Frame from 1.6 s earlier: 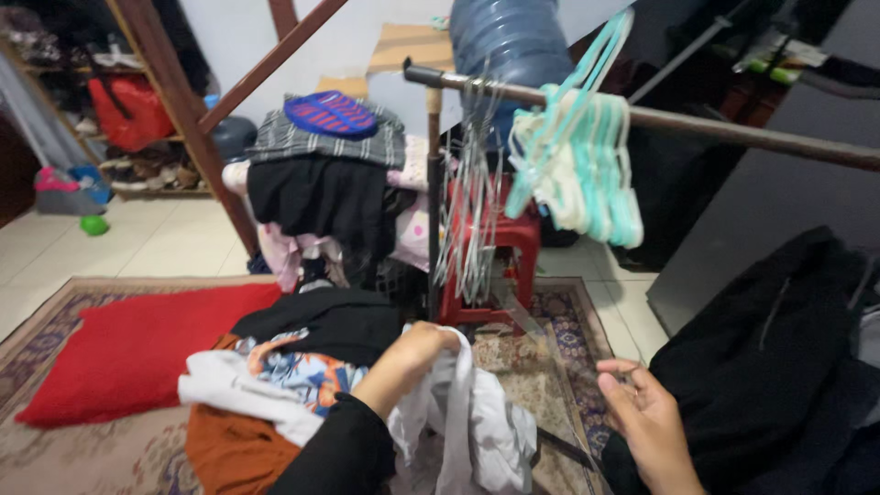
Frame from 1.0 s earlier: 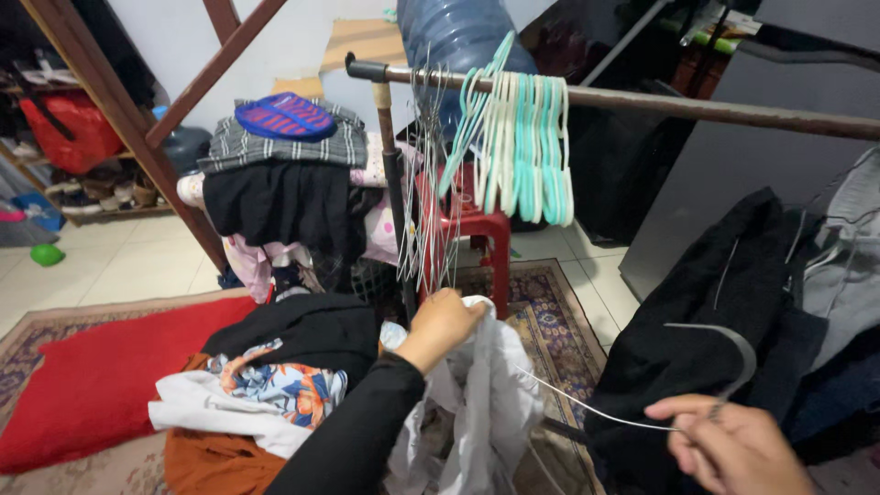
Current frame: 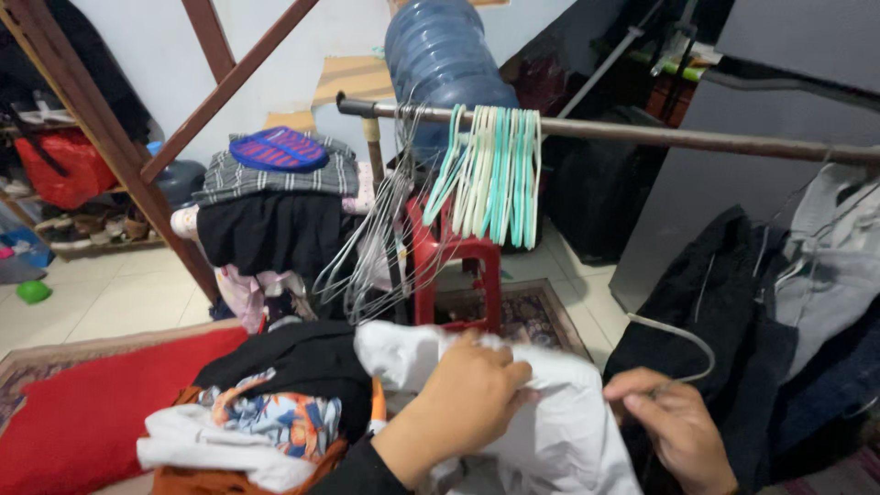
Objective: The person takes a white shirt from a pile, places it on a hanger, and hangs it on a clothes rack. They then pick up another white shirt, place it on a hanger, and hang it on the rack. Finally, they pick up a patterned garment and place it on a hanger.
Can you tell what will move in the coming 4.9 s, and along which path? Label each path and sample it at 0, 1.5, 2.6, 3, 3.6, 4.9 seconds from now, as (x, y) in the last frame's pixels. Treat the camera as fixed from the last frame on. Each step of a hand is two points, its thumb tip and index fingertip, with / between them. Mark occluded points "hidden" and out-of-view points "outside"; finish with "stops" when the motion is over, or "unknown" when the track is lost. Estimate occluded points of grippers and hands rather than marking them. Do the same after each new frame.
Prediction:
white button-up shirt: (536, 419) (464, 420) (453, 420) (486, 432) (495, 426) (405, 451)
wire hanger: (646, 392) (520, 373) (456, 337) (495, 367) (546, 365) (505, 283)
left hand: (536, 399)/(519, 386) (413, 386)/(411, 378) (425, 411)/(420, 407) (429, 438)/(430, 417) (406, 386)/(414, 364) (358, 357)/(339, 383)
right hand: (640, 399)/(615, 400) (529, 400)/(530, 393) (470, 394)/(484, 387) (538, 430)/(547, 431) (546, 317)/(531, 328) (501, 442)/(477, 412)

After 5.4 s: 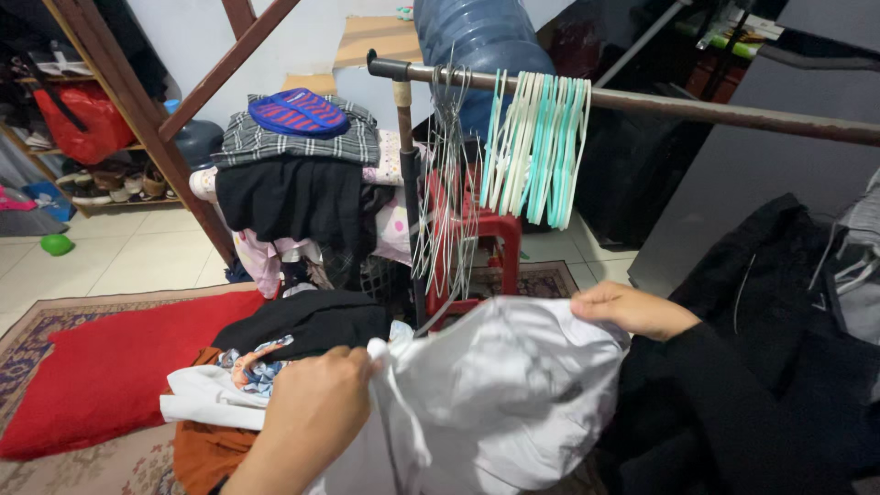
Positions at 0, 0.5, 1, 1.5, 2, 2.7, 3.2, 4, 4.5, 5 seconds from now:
white button-up shirt: (495, 399) (498, 373) (541, 342) (533, 385) (632, 375) (608, 328) (605, 333) (615, 322) stops
wire hanger: (474, 302) (443, 296) (507, 251) (566, 265) (725, 263) (678, 188) (667, 202) stops
left hand: (368, 371)/(357, 376) (386, 358)/(381, 354) (422, 340)/(421, 339) (431, 335)/(430, 324) (519, 346)/(505, 254) (492, 313)/(493, 304) (473, 346)/(467, 333) (564, 374)/(540, 335) (553, 351)/(536, 325) (582, 345)/(574, 333)
right hand: (574, 307)/(571, 325) (557, 368)/(562, 333) (506, 395)/(517, 395) (602, 297)/(621, 248) (767, 276)/(745, 280) (700, 175)/(694, 176) (547, 317)/(556, 308) (574, 332)/(569, 340) (626, 301)/(633, 292) (597, 353)/(606, 342)

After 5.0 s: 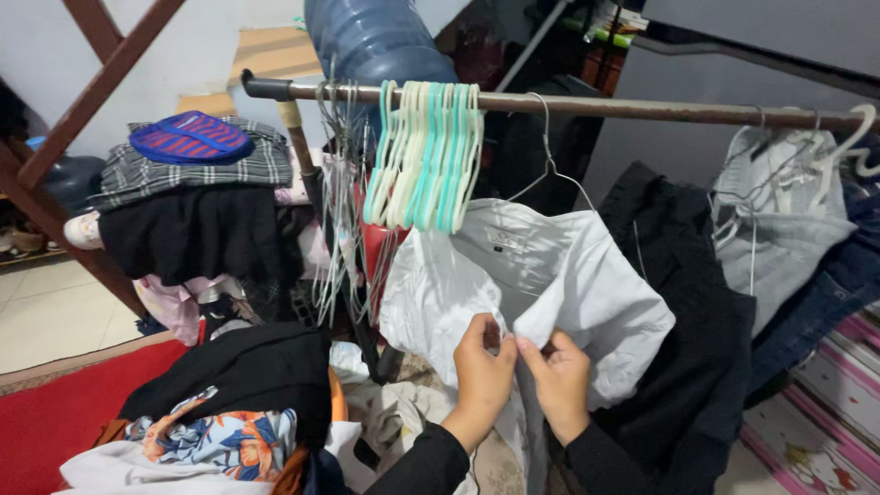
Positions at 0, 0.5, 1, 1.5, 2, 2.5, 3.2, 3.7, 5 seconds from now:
left hand: (508, 337)/(499, 326) (514, 338)/(507, 342) (516, 329)/(522, 324) (517, 325)/(496, 329) (515, 324)/(499, 330) (512, 325)/(502, 331) (530, 345)/(551, 322) (547, 328)/(545, 326) (506, 386)/(498, 386)
right hand: (523, 342)/(529, 329) (524, 331)/(527, 330) (528, 333)/(532, 334) (530, 336)/(536, 331) (522, 344)/(526, 325) (521, 340)/(525, 327) (543, 335)/(549, 329) (559, 324)/(561, 324) (527, 355)/(520, 369)

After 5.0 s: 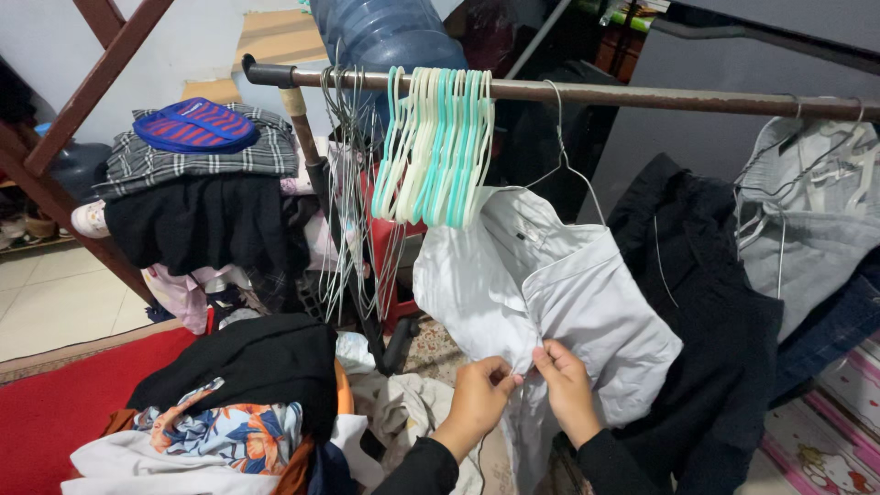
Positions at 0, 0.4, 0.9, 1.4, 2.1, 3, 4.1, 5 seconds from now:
left hand: (516, 379)/(508, 379) (504, 375)/(501, 383) (494, 377)/(495, 385) (493, 383)/(489, 385) (496, 383)/(493, 381) (513, 376)/(511, 381) (504, 349)/(495, 369) (476, 374)/(476, 376)
right hand: (538, 349)/(530, 362) (515, 379)/(514, 377) (504, 392)/(507, 384) (510, 387)/(514, 388) (506, 384)/(505, 381) (523, 377)/(521, 372) (509, 398)/(503, 392) (510, 397)/(510, 390)

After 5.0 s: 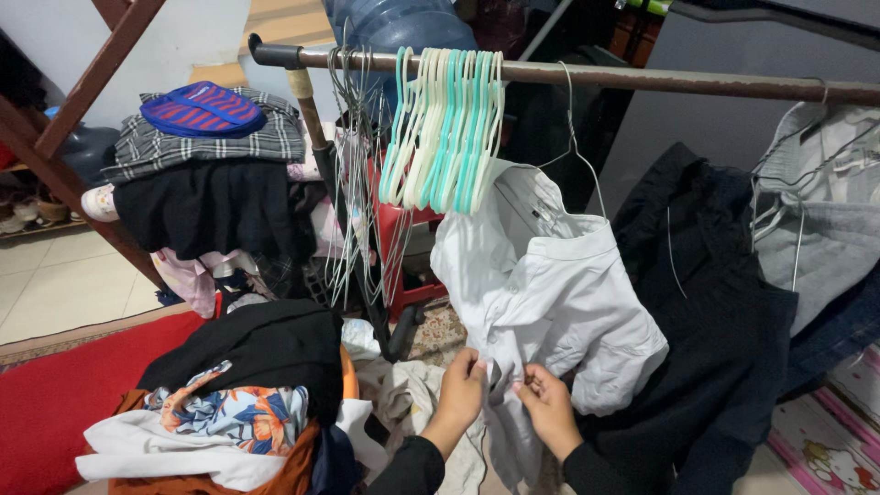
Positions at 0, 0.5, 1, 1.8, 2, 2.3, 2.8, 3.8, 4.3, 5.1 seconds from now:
left hand: (482, 362)/(482, 364) (499, 386)/(496, 385) (504, 383)/(496, 379) (500, 368)/(490, 374) (498, 367)/(490, 375) (493, 384)/(489, 363) (494, 389)/(490, 366) (495, 380)/(486, 364) (495, 379)/(490, 365) (508, 397)/(500, 372)
right hand: (516, 385)/(516, 378) (524, 389)/(522, 384) (513, 406)/(521, 387) (495, 395)/(506, 380) (504, 385)/(508, 371) (506, 386)/(511, 386) (505, 387)/(504, 386) (505, 384)/(504, 382) (502, 390)/(506, 382) (529, 368)/(526, 363)

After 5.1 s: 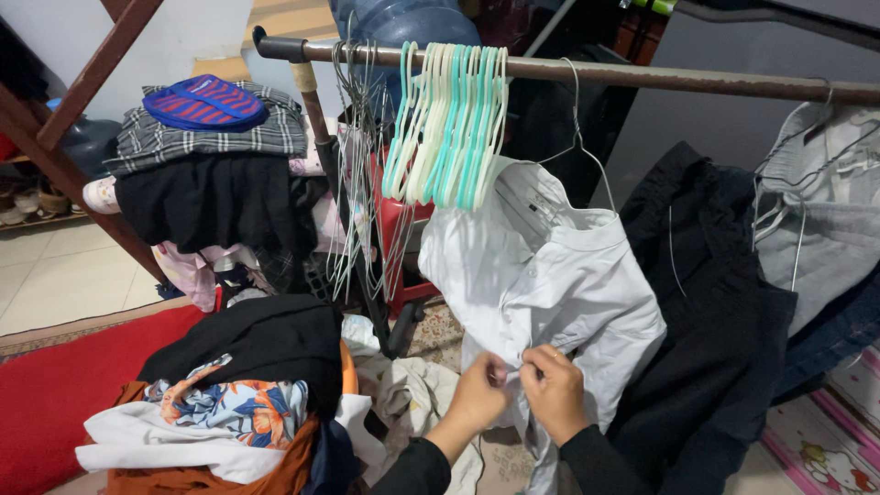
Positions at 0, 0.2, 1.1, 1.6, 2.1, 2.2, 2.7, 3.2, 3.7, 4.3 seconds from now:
left hand: (508, 392)/(500, 367) (523, 403)/(508, 384) (510, 361)/(506, 367) (504, 371)/(499, 371) (499, 372)/(497, 370) (513, 380)/(505, 374) (504, 369)/(498, 374) (503, 369)/(495, 375) (506, 366)/(497, 373) (515, 367)/(505, 373)
right hand: (530, 364)/(527, 358) (524, 350)/(522, 341) (514, 384)/(516, 378) (527, 368)/(521, 366) (511, 375)/(510, 373) (518, 371)/(512, 370) (514, 379)/(512, 368) (517, 376)/(518, 371) (513, 380)/(514, 368) (527, 373)/(524, 366)

